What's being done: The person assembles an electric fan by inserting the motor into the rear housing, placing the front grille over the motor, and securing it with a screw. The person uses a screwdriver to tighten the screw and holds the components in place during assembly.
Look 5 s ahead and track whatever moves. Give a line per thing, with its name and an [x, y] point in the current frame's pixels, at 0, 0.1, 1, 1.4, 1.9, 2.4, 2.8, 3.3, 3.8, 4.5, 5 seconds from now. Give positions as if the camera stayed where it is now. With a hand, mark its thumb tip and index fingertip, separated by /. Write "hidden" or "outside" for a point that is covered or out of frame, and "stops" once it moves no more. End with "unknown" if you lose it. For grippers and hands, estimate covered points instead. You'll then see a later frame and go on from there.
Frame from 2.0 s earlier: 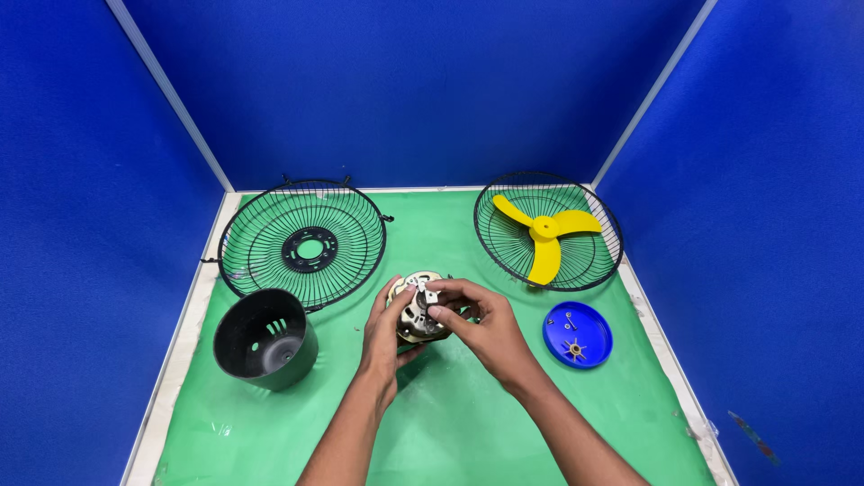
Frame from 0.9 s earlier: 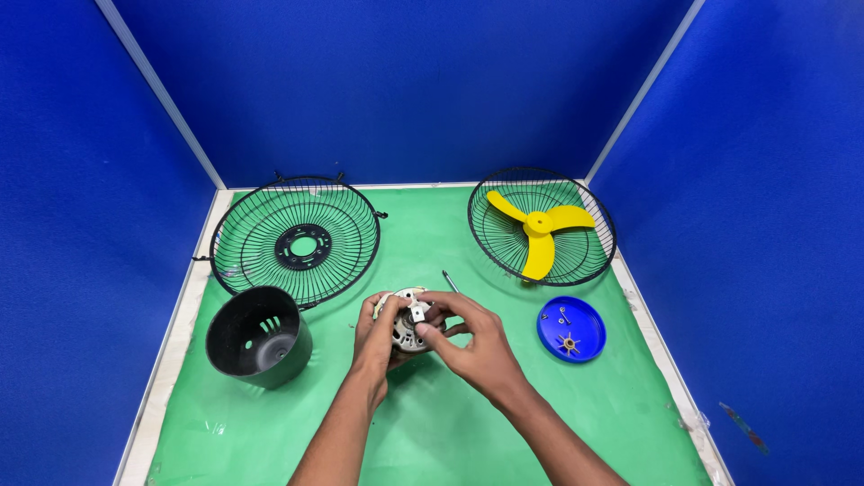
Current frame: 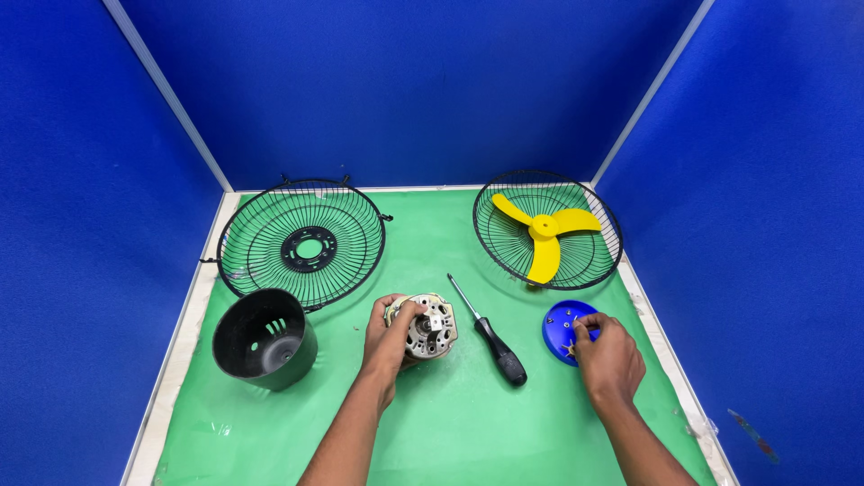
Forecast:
black-handled screwdriver: [485, 328] [485, 328] [485, 328] [485, 328] [485, 328] [485, 326] [480, 258] [508, 259] [498, 258] [468, 259] [476, 261]
small metal screw: [575, 321] [570, 314] [428, 308] [424, 300] [428, 302] hidden hidden hidden hidden [429, 294] [432, 297]
left hand: [420, 307]/[407, 301] [419, 306]/[406, 301] [421, 308]/[409, 300] [417, 304]/[407, 299] [420, 300]/[414, 302] [408, 293]/[407, 300] [410, 290]/[409, 299] [420, 294]/[411, 301] [424, 296]/[415, 302] [416, 285]/[415, 298] [422, 288]/[416, 301]
right hand: [578, 326]/[581, 329] [572, 321]/[576, 322] [434, 308]/[438, 311] [432, 304]/[432, 299] [439, 300]/[441, 299] [485, 347]/[500, 328] [492, 283]/[500, 264] [553, 235]/[552, 231] [536, 221]/[538, 218] [494, 227]/[502, 197] [511, 234]/[518, 198]

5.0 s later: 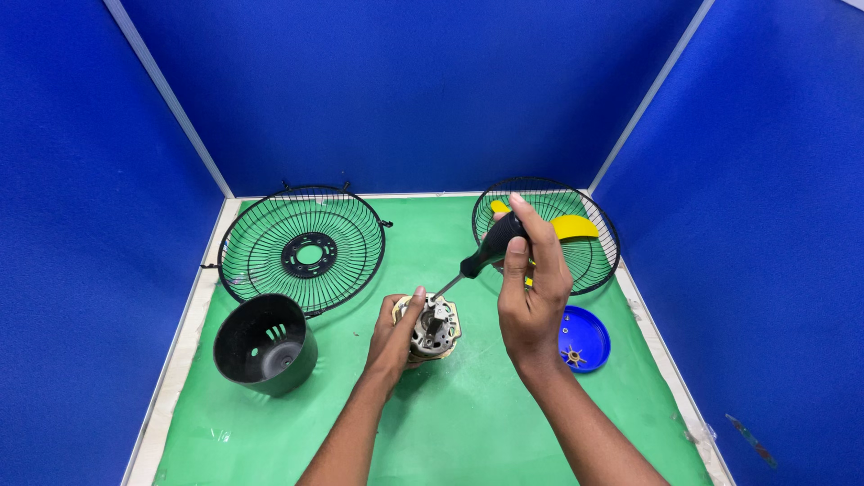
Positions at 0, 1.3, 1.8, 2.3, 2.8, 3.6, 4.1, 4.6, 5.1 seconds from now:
right hand: [510, 237]/[516, 202] [512, 239]/[522, 213] [522, 240]/[534, 215] [543, 245]/[544, 217] [517, 231]/[529, 203] [501, 227]/[513, 199] [499, 224]/[501, 193] [497, 222]/[503, 196] [494, 222]/[510, 195]

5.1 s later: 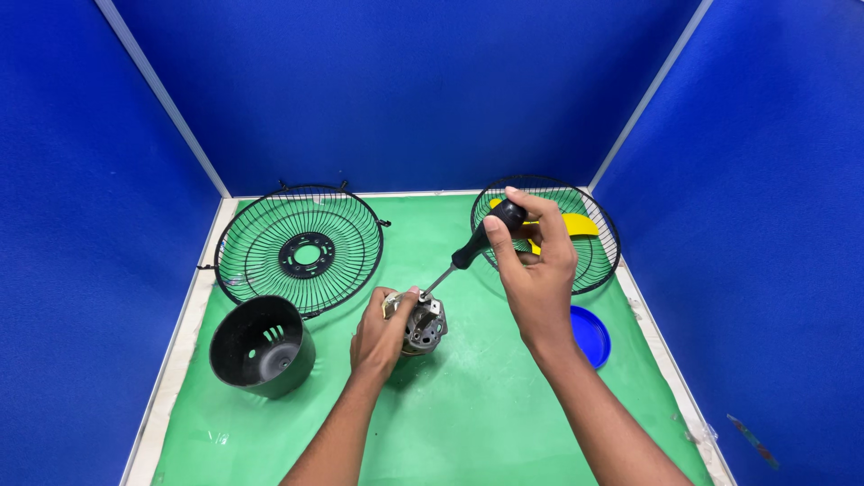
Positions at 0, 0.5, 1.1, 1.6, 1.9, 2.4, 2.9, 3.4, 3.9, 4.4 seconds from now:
black-handled screwdriver: [466, 255] [472, 259] [471, 255] [465, 251] [462, 252] [464, 253] [467, 255] [465, 256] [466, 258] [486, 257]
right hand: [489, 222]/[505, 194] [502, 221]/[514, 203] [510, 224]/[517, 192] [497, 219]/[502, 187] [489, 217]/[499, 186] [485, 217]/[507, 193] [501, 216]/[507, 181] [501, 221]/[502, 188] [487, 218]/[509, 196] [533, 210]/[546, 197]

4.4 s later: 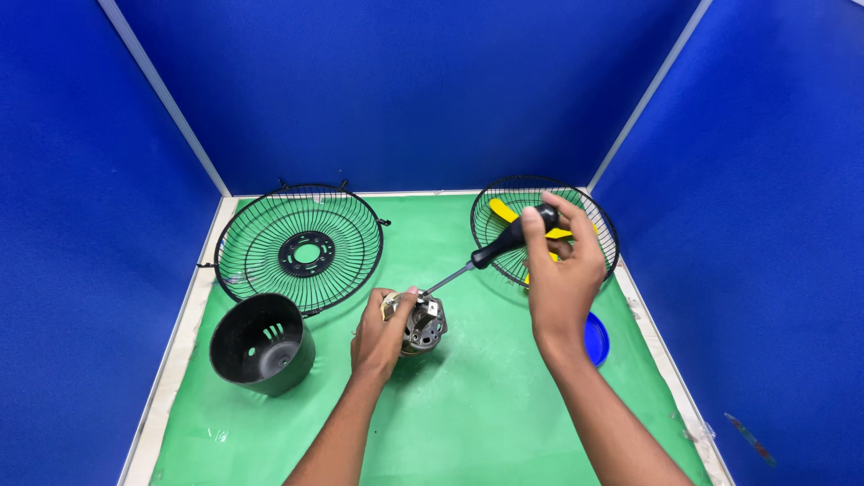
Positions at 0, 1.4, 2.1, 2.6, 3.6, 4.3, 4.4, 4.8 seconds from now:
round metal fan motor: [419, 324] [398, 310] [400, 321] [397, 323] [392, 325] [399, 315] stops
black-handled screwdriver: [485, 257] [469, 374] [464, 373] [462, 372] [454, 364] [467, 364] [475, 366] [492, 392]
bent metal bracket: [432, 311] [399, 296] [404, 315] [399, 317] [390, 326] [424, 321] [419, 334] [389, 350]
left hand: [413, 291]/[399, 305] [381, 294]/[381, 301] [390, 298]/[384, 298] [381, 293]/[394, 300] [394, 306]/[385, 292] [393, 292]/[377, 296] stops
right hand: [531, 210]/[545, 197] [418, 317]/[424, 297] [420, 313]/[420, 303] [418, 309]/[421, 307] [410, 305]/[410, 306] [430, 295]/[435, 304] [433, 294]/[441, 311] [416, 326]/[422, 355]

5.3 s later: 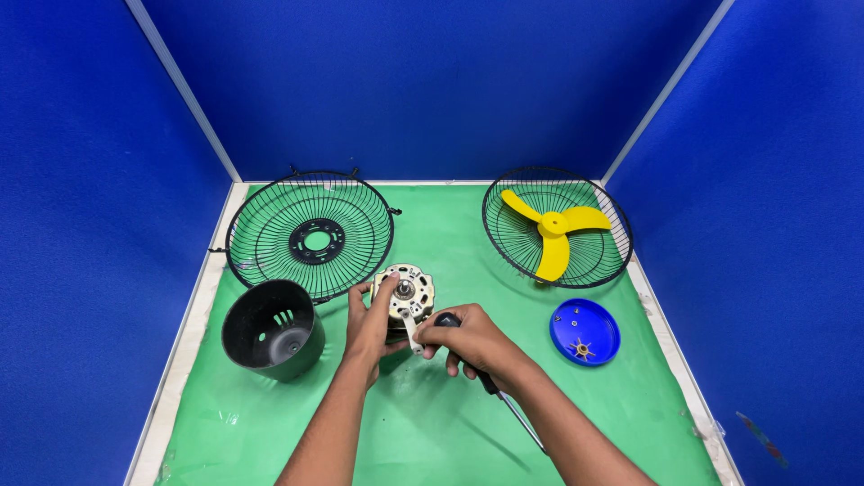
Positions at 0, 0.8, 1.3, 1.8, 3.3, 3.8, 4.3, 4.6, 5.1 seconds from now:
black-handled screwdriver: [489, 382] [510, 321] [493, 337] [462, 322] [468, 333] [510, 359] stops
bent metal bracket: [413, 335] hidden hidden [419, 292] [412, 297] stops
left hand: [395, 277]/[379, 287] [407, 284]/[390, 283] [399, 280]/[387, 284] [400, 283]/[398, 279] [401, 283]/[393, 286] stops
right hand: [421, 338]/[418, 343] [435, 314]/[438, 301] [420, 308]/[424, 292] [417, 306]/[418, 278] [418, 308]/[424, 280] [488, 326]/[492, 276] [573, 318]/[578, 311] [568, 345]/[567, 334] [596, 315]/[598, 309]

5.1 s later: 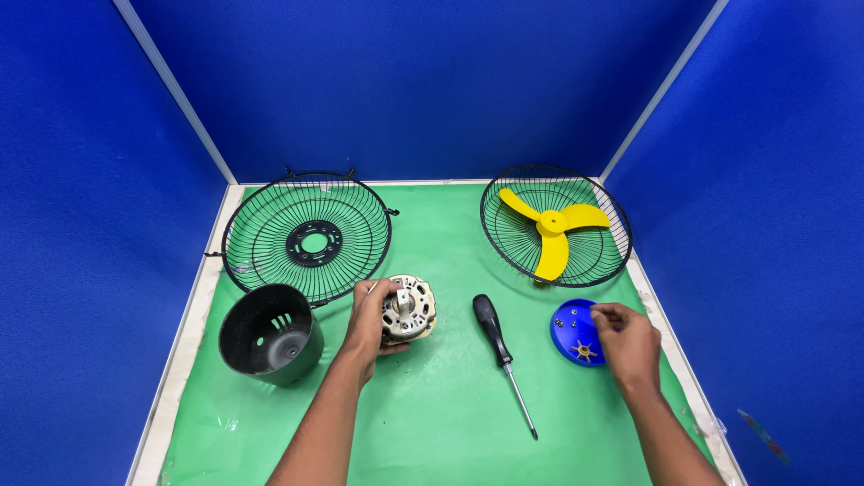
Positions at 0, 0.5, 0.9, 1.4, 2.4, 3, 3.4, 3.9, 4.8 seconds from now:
star-shaped knob: [583, 351] [594, 329] [589, 318] stops
small metal screw: hidden hidden hidden hidden hidden hidden [554, 331] [548, 282] [407, 284]
right hand: [594, 312]/[596, 307] [589, 331]/[597, 319] [575, 357]/[582, 353] [575, 358]/[575, 356] [569, 360]/[577, 350] [566, 341]/[574, 338] [557, 339]/[566, 330] [551, 283]/[552, 279] [415, 285]/[414, 282]

